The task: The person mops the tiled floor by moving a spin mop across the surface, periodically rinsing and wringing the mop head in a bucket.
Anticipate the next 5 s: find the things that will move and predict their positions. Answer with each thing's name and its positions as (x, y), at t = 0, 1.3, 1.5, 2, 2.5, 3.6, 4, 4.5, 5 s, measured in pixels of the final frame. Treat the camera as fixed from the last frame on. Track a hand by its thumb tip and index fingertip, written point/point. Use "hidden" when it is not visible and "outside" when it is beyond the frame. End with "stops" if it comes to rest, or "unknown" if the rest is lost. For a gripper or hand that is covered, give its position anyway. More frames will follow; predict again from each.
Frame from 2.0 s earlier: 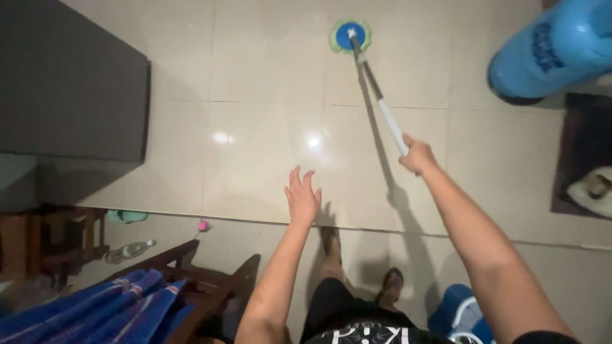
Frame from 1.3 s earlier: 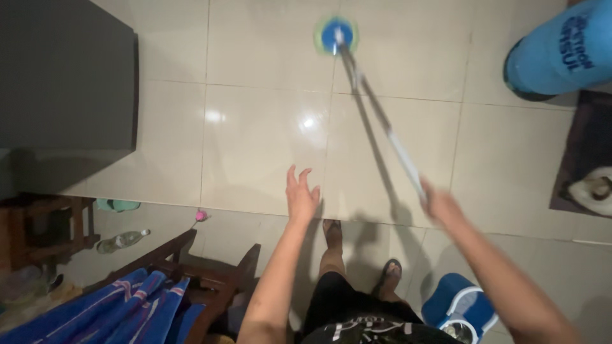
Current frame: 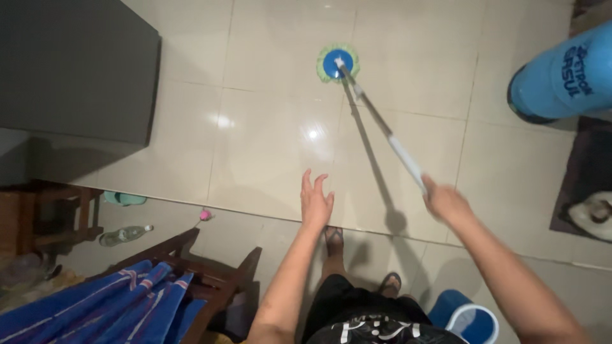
spin mop with blue and green head: (379, 119) (385, 83) (398, 110) (393, 106) (384, 61) (402, 123) (374, 52) (332, 28) (354, 137)
left hand: (333, 194)/(324, 175) (324, 207)/(314, 189) (323, 205)/(314, 187) (326, 197)/(318, 178) (330, 198)/(322, 179) (335, 192)/(325, 172) (328, 178)/(319, 158) (316, 193)/(305, 175) (314, 197)/(304, 180)
right hand: (425, 195)/(425, 175) (445, 157)/(430, 129) (459, 187)/(446, 160) (442, 155)/(433, 146) (437, 106)/(427, 97) (458, 196)/(457, 174) (413, 110)/(412, 97) (373, 94)/(367, 70) (435, 209)/(413, 181)

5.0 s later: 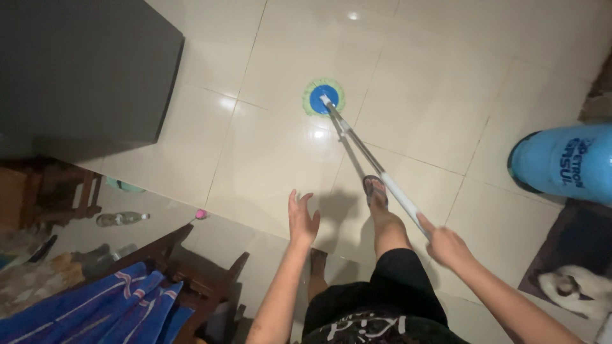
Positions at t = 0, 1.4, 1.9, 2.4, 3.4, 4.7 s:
spin mop with blue and green head: (368, 155) (292, 43) (375, 131) (368, 154) (379, 225) (436, 258)
left hand: (318, 213)/(310, 194) (279, 215)/(266, 197) (296, 218)/(287, 200) (286, 259)/(279, 241) (335, 312)/(333, 295) (391, 343)/(393, 328)
right hand: (436, 246)/(419, 213) (338, 102)/(335, 88) (424, 214)/(422, 194) (398, 217)/(402, 200) (395, 303)/(398, 284) (465, 337)/(459, 313)

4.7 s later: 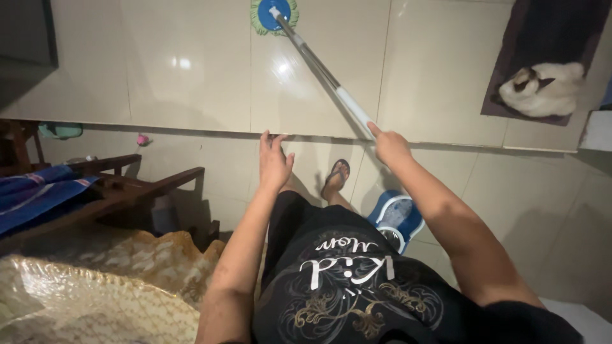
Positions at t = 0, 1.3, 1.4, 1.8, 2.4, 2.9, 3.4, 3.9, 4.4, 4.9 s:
spin mop with blue and green head: (320, 68) (220, 49) (213, 29) (270, 29) (383, 123) (373, 60) outside (421, 11) (420, 84) outside
left hand: (293, 155)/(285, 135) (200, 142)/(189, 123) (189, 140)/(177, 123) (211, 127)/(202, 107) (299, 123)/(297, 103) (319, 120)/(320, 99) (306, 93)/(304, 71) (318, 94)/(318, 72) (345, 92)/(347, 69) (332, 93)/(332, 71)
right hand: (383, 143)/(370, 123) (284, 100)/(282, 86) (276, 86)/(274, 74) (322, 103)/(324, 88) (415, 212)/(421, 195) (405, 144)/(408, 127) (418, 82)/(421, 67) (415, 113)/(426, 98) (429, 180)/(439, 164) (450, 71)/(459, 54)

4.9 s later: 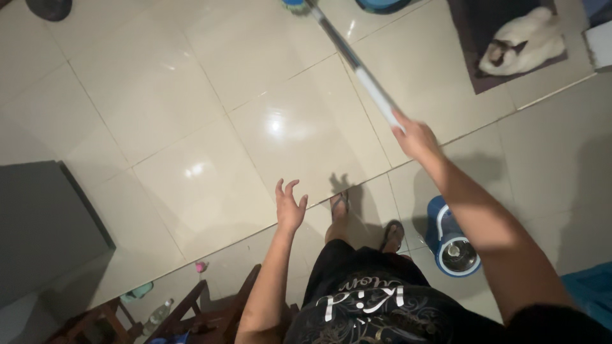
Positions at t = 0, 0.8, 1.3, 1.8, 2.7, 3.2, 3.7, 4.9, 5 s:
spin mop with blue and green head: (342, 47) (381, 114) (414, 175) (423, 89) (468, 191) (451, 135) (461, 178) (444, 103) (445, 103)
left hand: (306, 197)/(296, 181) (328, 199)/(318, 181) (355, 204)/(351, 186) (346, 181)/(341, 161) (368, 188)/(368, 167) (369, 192)/(371, 173) (388, 204)/(393, 186) (301, 168)/(304, 149) (305, 169)/(309, 150)
right hand: (395, 129)/(394, 110) (436, 203)/(433, 180) (469, 271)/(467, 248) (454, 167)/(454, 147) (511, 291)/(515, 269) (477, 224)/(479, 203) (474, 264)/(483, 248) (415, 126)/(412, 126) (418, 125)/(414, 126)

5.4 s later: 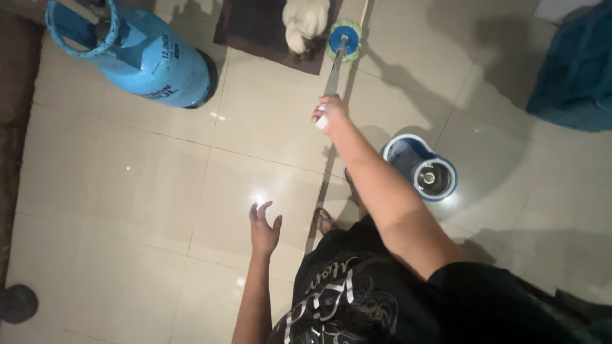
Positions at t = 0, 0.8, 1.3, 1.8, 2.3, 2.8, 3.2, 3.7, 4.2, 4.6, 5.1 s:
spin mop with blue and green head: (334, 75) (336, 116) (338, 110) (341, 110) (341, 92) (365, 56) (339, 111) (345, 133) (336, 142) (354, 163) (367, 162)
left hand: (281, 216)/(269, 201) (283, 218)/(272, 202) (281, 228)/(270, 213) (281, 223)/(271, 207) (280, 223)/(270, 207) (287, 214)/(276, 198) (290, 215)/(279, 200) (286, 220)/(275, 205) (290, 224)/(279, 208) (293, 226)/(282, 211) (296, 218)/(283, 205)
right hand: (323, 100)/(326, 97) (336, 176)/(346, 152) (332, 162)/(340, 145) (345, 162)/(348, 158) (350, 127)/(352, 121) (364, 100)/(364, 94) (341, 153)/(344, 143) (367, 193)/(368, 165) (359, 192)/(363, 167) (406, 222)/(396, 189) (447, 207)/(427, 180)

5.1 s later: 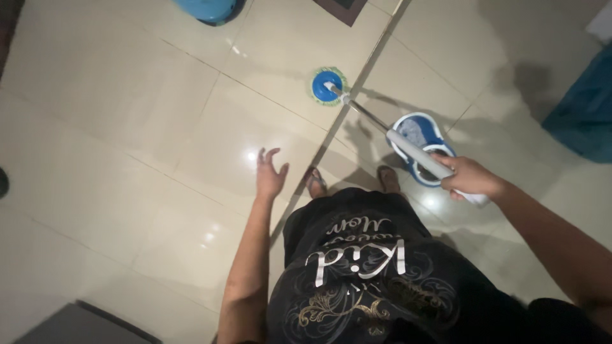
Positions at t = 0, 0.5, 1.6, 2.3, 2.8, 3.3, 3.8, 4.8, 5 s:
spin mop with blue and green head: (377, 123) (385, 75) (276, 186) (327, 152) (328, 150) (242, 205) (229, 212) (309, 167) (285, 189)
left hand: (287, 166)/(276, 149) (324, 174)/(309, 165) (313, 206)/(295, 197) (387, 158)/(382, 140) (373, 148)/(375, 138) (271, 191)/(269, 180) (258, 200)/(258, 194) (340, 155)/(342, 139) (309, 179)/(311, 165)
right hand: (445, 185)/(432, 156) (459, 122)/(440, 94) (358, 179)/(331, 169) (426, 168)/(405, 147) (460, 159)/(436, 137) (297, 191)/(290, 185) (275, 213)/(267, 210) (354, 153)/(360, 153) (326, 175)/(321, 172)

